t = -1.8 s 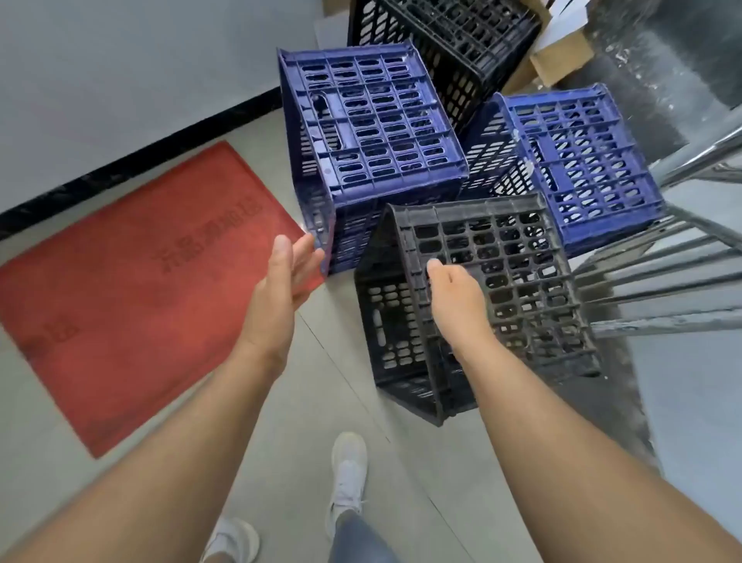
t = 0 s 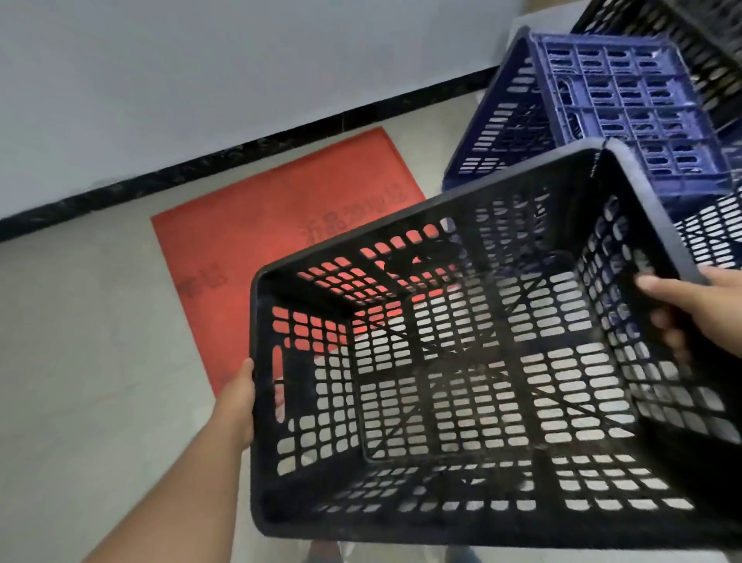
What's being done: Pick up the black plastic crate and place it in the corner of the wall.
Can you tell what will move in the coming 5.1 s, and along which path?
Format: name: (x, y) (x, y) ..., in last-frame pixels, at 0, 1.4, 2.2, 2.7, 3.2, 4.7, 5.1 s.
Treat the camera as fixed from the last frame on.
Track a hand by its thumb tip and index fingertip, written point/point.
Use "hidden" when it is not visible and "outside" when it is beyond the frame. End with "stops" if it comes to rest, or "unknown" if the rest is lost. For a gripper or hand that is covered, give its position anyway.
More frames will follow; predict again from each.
black plastic crate: (475, 366) (90, 356) outside outside (15, 421) outside outside
left hand: (251, 359)/(281, 377) outside outside outside outside outside outside
right hand: (637, 281)/(644, 302) outside outside outside outside outside outside

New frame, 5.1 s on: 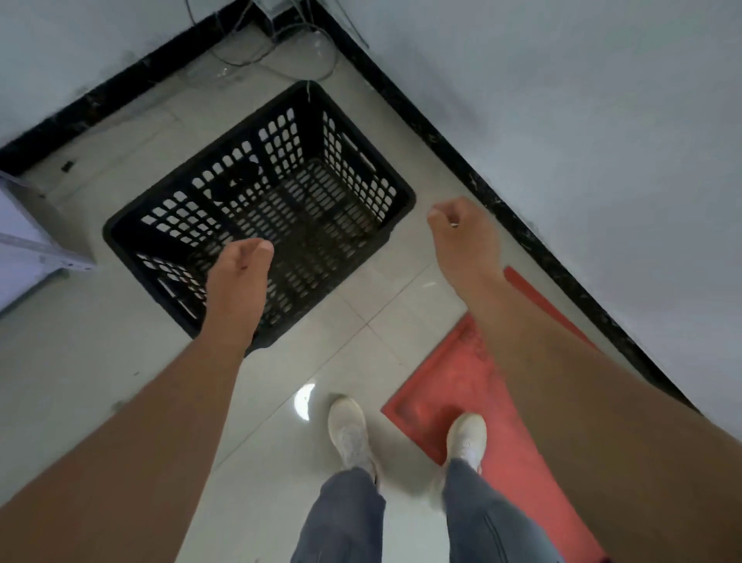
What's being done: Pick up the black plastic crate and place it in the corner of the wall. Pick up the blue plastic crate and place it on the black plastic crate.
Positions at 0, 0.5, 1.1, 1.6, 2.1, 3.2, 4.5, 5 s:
blue plastic crate: hidden outside outside outside outside outside (537, 430) (509, 405)
left hand: (266, 242)/(268, 242) (507, 339)/(501, 323) outside outside outside outside/(710, 555) (637, 418)/(622, 422) (567, 397)/(546, 393)
right hand: (439, 206)/(430, 205) (704, 392)/(673, 376) outside outside outside outside outside (725, 560)/(704, 556)

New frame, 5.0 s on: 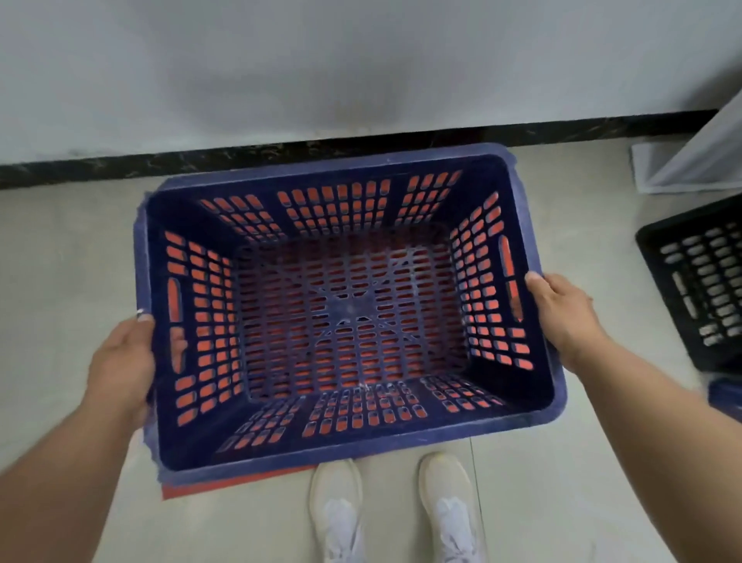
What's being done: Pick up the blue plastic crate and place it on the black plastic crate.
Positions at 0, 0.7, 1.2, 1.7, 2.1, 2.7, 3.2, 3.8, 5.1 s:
blue plastic crate: (348, 311) (347, 316) (328, 327) outside hidden hidden outside outside outside
left hand: (159, 317)/(176, 327) (153, 314)/(188, 335) (95, 382)/(120, 383) outside unknown
right hand: (532, 272)/(519, 290) (534, 276)/(515, 292) (544, 228)/(522, 257) outside/(236, 21) unknown

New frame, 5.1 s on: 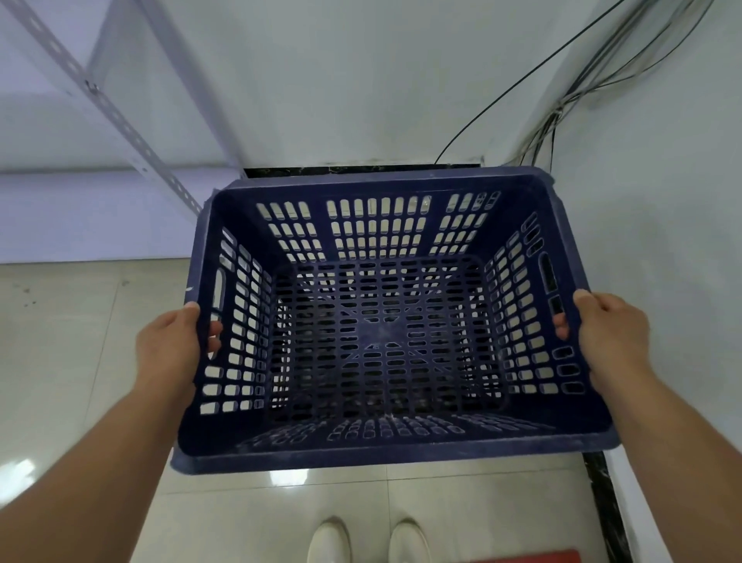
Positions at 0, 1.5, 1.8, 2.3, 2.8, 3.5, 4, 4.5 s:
blue plastic crate: (388, 325) (393, 326) (392, 314) (391, 313) (395, 318) (392, 306) stops
left hand: (197, 304)/(215, 311) (208, 304)/(228, 313) (212, 294)/(232, 303) (222, 273)/(240, 283) (208, 277)/(227, 289) (214, 278)/(231, 289) (211, 291)/(230, 300) (207, 288)/(229, 299)
right hand: (580, 289)/(562, 297) (596, 295)/(578, 300) (589, 284)/(572, 290) (569, 266)/(556, 276) (592, 267)/(574, 279) (593, 276)/(574, 286) (586, 282)/(568, 292) (587, 279)/(568, 289)

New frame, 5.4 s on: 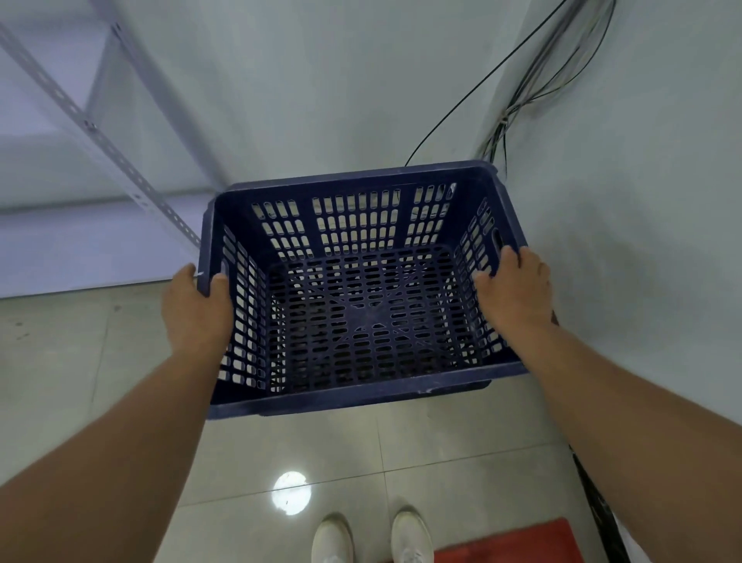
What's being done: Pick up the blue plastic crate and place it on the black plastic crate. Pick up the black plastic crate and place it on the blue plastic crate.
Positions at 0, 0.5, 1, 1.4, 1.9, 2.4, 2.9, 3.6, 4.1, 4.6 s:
blue plastic crate: (365, 296) (364, 281) (364, 281) (364, 281) (364, 281) hidden hidden hidden hidden hidden
left hand: (218, 273)/(198, 266) (263, 283)/(247, 264) (277, 389)/(283, 331) unknown
right hand: (481, 271)/(509, 246) (475, 268)/(486, 250) (669, 450)/(641, 400) unknown

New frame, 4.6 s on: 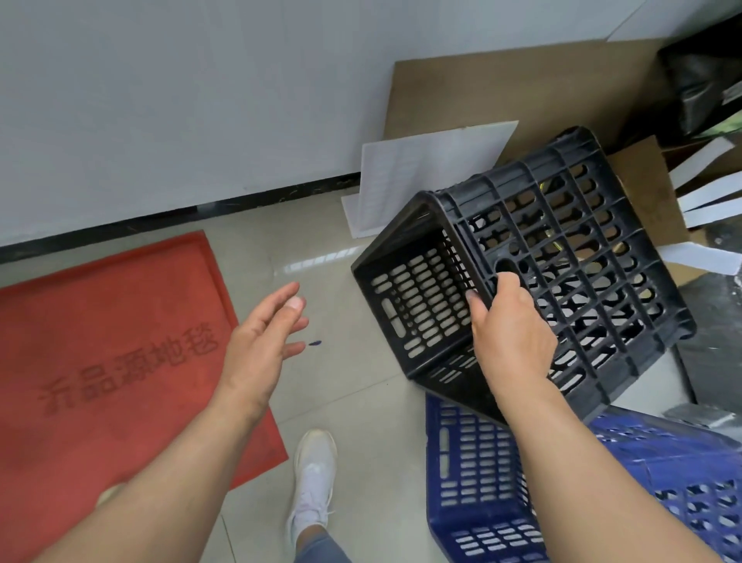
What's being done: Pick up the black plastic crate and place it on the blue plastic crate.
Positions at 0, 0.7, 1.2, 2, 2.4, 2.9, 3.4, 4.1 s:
black plastic crate: (522, 279) (426, 305) (319, 324) (97, 377) (90, 385) (105, 384) (91, 384) outside
left hand: (295, 298)/(299, 280) (204, 339)/(194, 322) (4, 424)/(28, 431) outside outside outside outside unknown
right hand: (472, 289)/(499, 282) (415, 255)/(423, 253) (234, 258)/(236, 281) (102, 353)/(106, 345) (94, 350)/(103, 346) (101, 368)/(111, 372) (65, 365)/(64, 379) unknown

